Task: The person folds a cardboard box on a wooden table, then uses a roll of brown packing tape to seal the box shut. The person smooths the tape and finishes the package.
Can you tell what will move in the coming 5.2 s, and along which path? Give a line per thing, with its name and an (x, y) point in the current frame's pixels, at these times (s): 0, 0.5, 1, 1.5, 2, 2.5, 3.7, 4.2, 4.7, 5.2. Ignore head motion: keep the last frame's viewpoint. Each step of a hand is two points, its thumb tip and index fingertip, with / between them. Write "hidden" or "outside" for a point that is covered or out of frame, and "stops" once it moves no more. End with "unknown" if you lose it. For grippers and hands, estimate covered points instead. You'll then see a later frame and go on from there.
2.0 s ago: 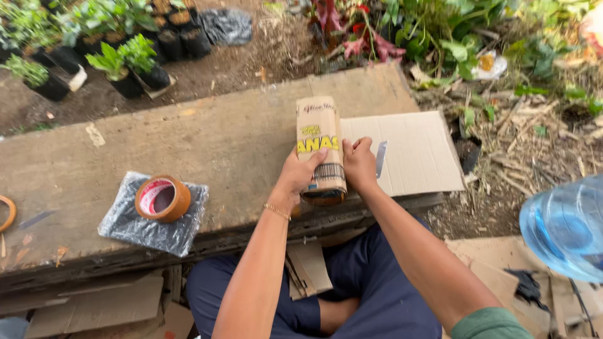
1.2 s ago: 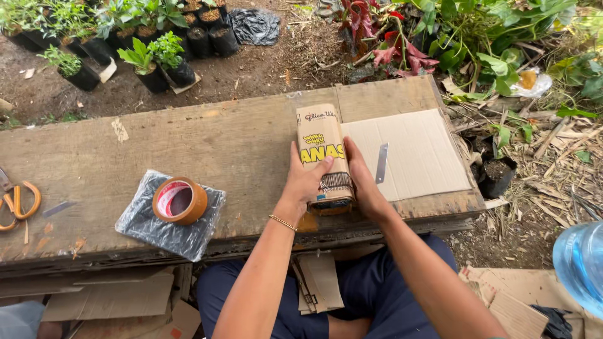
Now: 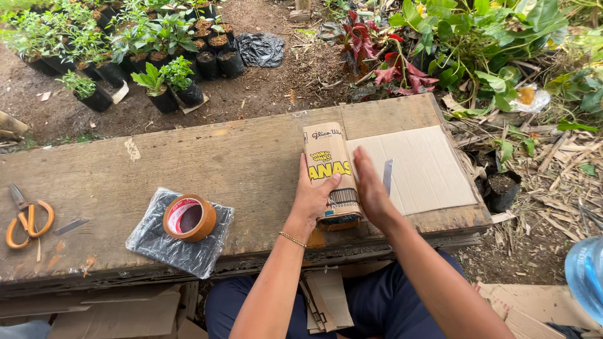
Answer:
left hand: (337, 176)/(305, 155) (321, 179)/(310, 162) (332, 183)/(323, 162) (330, 181)/(320, 159) (327, 161)/(320, 157) (340, 167)/(320, 159) (336, 167)/(316, 158) (290, 176)/(298, 156) (298, 174)/(299, 156) (339, 165)/(323, 156)
right hand: (363, 161)/(359, 148) (342, 178)/(347, 155) (355, 167)/(349, 153) (345, 170)/(346, 153) (340, 172)/(343, 153) (366, 179)/(383, 154) (366, 171)/(364, 153) (366, 156)/(342, 148) (359, 159)/(340, 148) (362, 161)/(344, 151)

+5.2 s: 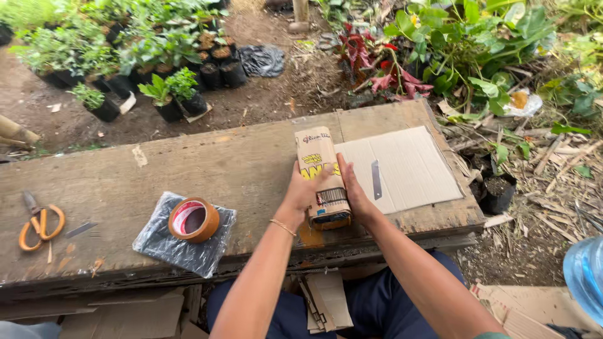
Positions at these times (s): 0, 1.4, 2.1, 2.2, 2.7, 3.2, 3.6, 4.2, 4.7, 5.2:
long metal cutter blade: (376, 180) (374, 174) hidden hidden hidden (355, 213) (367, 186) (360, 203) (355, 217) (413, 193)
right hand: (353, 163)/(337, 154) (379, 188)/(385, 182) (338, 145)/(335, 140) (339, 145)/(335, 139) (343, 159)/(338, 152) (365, 227)/(358, 211) (373, 192)/(371, 180) (341, 151)/(337, 143) (369, 232)/(362, 216) (363, 160)/(367, 145)

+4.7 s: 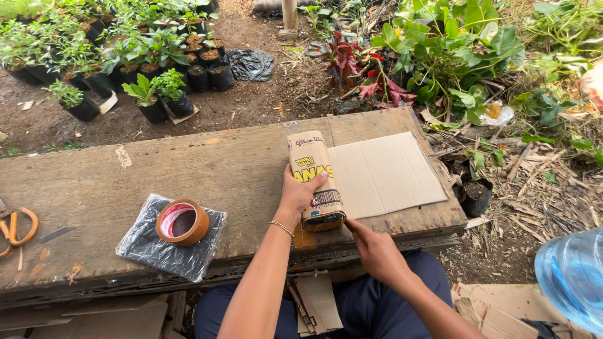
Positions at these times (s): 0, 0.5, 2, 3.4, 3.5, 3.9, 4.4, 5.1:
long metal cutter blade: (346, 220) (367, 189) stops
left hand: (327, 173)/(304, 161) (328, 177)/(306, 167) (292, 184)/(292, 173) (309, 173)/(318, 169) (313, 175)/(317, 171) (315, 175)/(313, 169) (322, 174)/(315, 171) (320, 182)/(306, 169)
right hand: (358, 236)/(351, 220) (354, 166)/(357, 152) (338, 159)/(346, 179) (346, 166)/(329, 174) (344, 169)/(327, 177) (344, 163)/(334, 178) (349, 160)/(347, 164) (342, 179)/(339, 163)

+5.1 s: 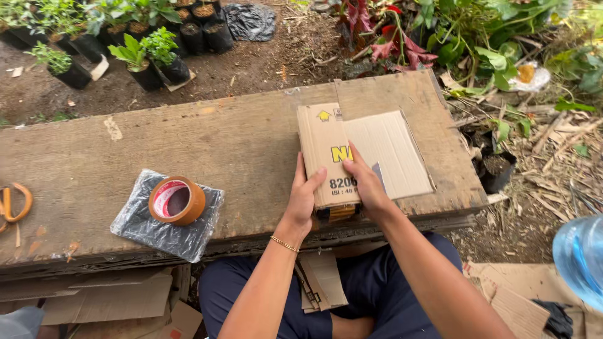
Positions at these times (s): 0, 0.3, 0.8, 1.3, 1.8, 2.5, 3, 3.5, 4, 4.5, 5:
long metal cutter blade: (378, 175) (378, 175) (383, 189) (389, 204) (365, 138) hidden hidden (392, 217) hidden hidden hidden
left hand: (324, 167)/(309, 149) (323, 169)/(299, 149) (329, 148)/(313, 146) (327, 147)/(293, 129) (323, 145)/(291, 128) (325, 145)/(292, 127) (325, 145)/(293, 128) (324, 146)/(294, 127) (323, 146)/(290, 128) (326, 148)/(295, 130) (327, 147)/(294, 130)
right hand: (349, 161)/(347, 142) (349, 168)/(350, 146) (366, 168)/(369, 148) (393, 229)/(396, 212) (365, 149)/(371, 136) (343, 149)/(343, 135) (373, 224)/(364, 202) (394, 220)/(390, 200) (345, 134)/(343, 123) (366, 208)/(359, 191) (437, 171)/(431, 145)

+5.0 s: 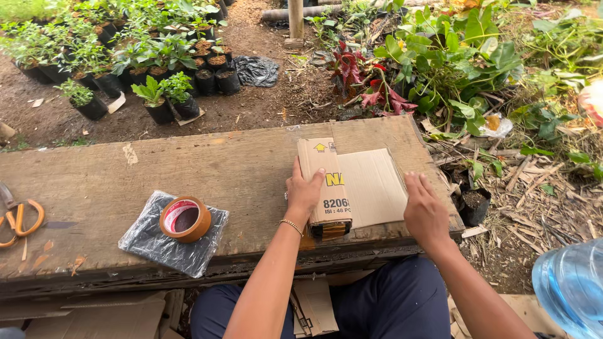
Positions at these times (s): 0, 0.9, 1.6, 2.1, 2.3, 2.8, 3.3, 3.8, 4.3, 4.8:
left hand: (322, 172)/(293, 157) (314, 170)/(295, 158) (304, 174)/(310, 183) (314, 174)/(318, 189) (322, 175)/(318, 191) (347, 185)/(316, 185) (347, 185)/(318, 187) (348, 184)/(318, 186) (350, 183)/(318, 186) (318, 184)/(311, 172)
right hand: (414, 194)/(408, 172) (333, 167)/(340, 187) (342, 172)/(344, 194) (349, 177)/(346, 189) (351, 176)/(358, 177) (360, 216)/(358, 174) (348, 241)/(357, 181) (352, 236)/(359, 185) (360, 222)/(356, 178) (353, 198)/(355, 169)

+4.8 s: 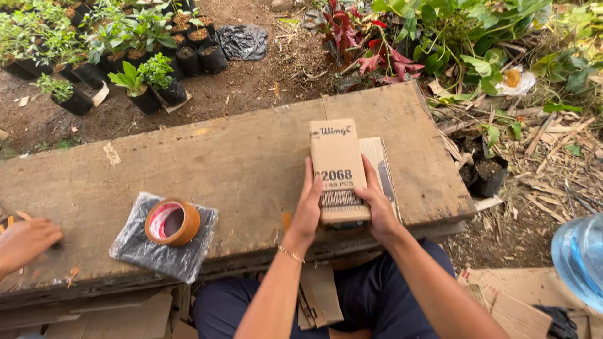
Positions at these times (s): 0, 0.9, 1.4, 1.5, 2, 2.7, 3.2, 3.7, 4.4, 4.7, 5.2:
printed cardboard package: (338, 172) (310, 181) (310, 186) (312, 188) (311, 186) (309, 180) (313, 180) (311, 180) stops
long metal cutter blade: (385, 182) (385, 182) (385, 182) (385, 182) (385, 182) (385, 182) (385, 182) (385, 182) (390, 218) (354, 160) hidden
left hand: (319, 177)/(311, 161) (295, 183)/(296, 165) (308, 180)/(301, 171) (309, 180)/(300, 172) (283, 175)/(278, 156) (282, 180)/(275, 149) (312, 173)/(285, 169) (325, 180)/(302, 170) (324, 179)/(302, 167) stops
right hand: (359, 190)/(360, 155) (330, 192)/(326, 159) (331, 200)/(329, 170) (329, 189)/(325, 159) (323, 180)/(325, 152) (329, 166)/(323, 152) (329, 168)/(323, 147) (354, 217)/(357, 191) (385, 217)/(388, 201) (352, 166)/(351, 159) (321, 158)/(318, 142)

